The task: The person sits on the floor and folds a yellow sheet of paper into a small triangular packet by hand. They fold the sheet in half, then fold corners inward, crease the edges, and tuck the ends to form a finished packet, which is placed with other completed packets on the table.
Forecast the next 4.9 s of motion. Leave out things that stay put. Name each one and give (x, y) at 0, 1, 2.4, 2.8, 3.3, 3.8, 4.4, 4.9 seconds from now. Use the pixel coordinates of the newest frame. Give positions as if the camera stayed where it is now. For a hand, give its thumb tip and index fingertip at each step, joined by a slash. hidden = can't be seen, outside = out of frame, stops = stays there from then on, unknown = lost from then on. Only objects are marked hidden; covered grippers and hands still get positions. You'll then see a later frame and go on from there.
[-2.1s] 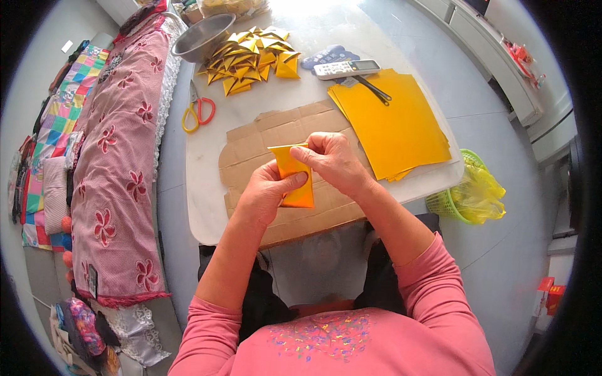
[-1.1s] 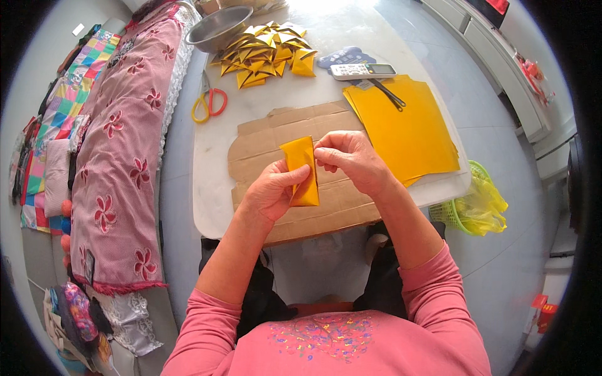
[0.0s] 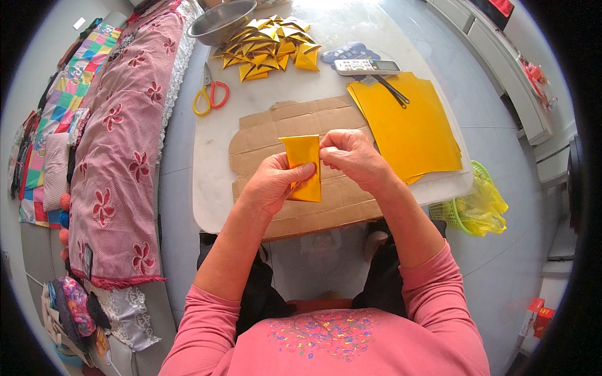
folded gold-yellow paper packet: (304, 166) (310, 173) (318, 193) (319, 195) (310, 182) (304, 171) (298, 163) (290, 152)
left hand: (310, 163)/(313, 157) (319, 171)/(322, 164) (329, 193)/(330, 187) (331, 194)/(333, 187) (320, 179)/(323, 174) (313, 166)/(316, 160) (306, 158)/(312, 153) (294, 148)/(298, 142)
right hand: (322, 152)/(319, 156) (317, 142)/(322, 154) (308, 157)/(314, 166) (306, 152)/(314, 163) (316, 147)/(321, 158) (312, 149)/(317, 160) (310, 155)/(314, 164) (309, 153)/(313, 162)

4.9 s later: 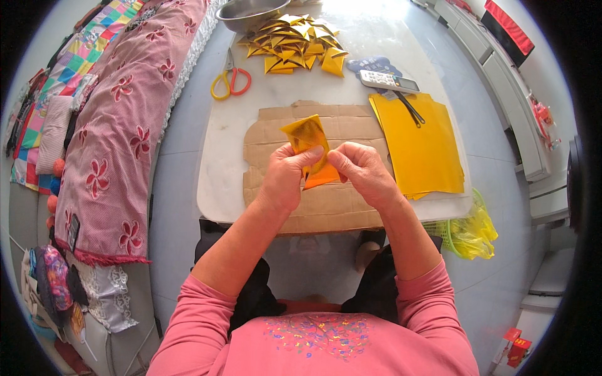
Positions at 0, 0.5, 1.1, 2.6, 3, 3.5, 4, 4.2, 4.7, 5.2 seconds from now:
folded gold-yellow paper packet: (311, 150) (308, 149) (307, 150) (305, 146) (299, 139) (297, 139) (285, 143) (292, 33) (300, 30) (300, 30)
left hand: (316, 147)/(321, 142) (312, 143)/(314, 137) (313, 146)/(316, 141) (312, 142)/(317, 138) (305, 135)/(308, 131) (298, 135)/(298, 128) (282, 133)/(282, 128) (271, 36)/(289, 42) (316, 141)/(321, 145) (366, 221)/(368, 172)
right hand: (330, 155)/(331, 164) (333, 158)/(335, 157) (330, 159)/(331, 159) (326, 158)/(327, 166) (318, 158)/(316, 161) (301, 169)/(298, 163) (325, 165)/(329, 171) (341, 154)/(339, 162) (343, 154)/(344, 162) (333, 206)/(334, 194)

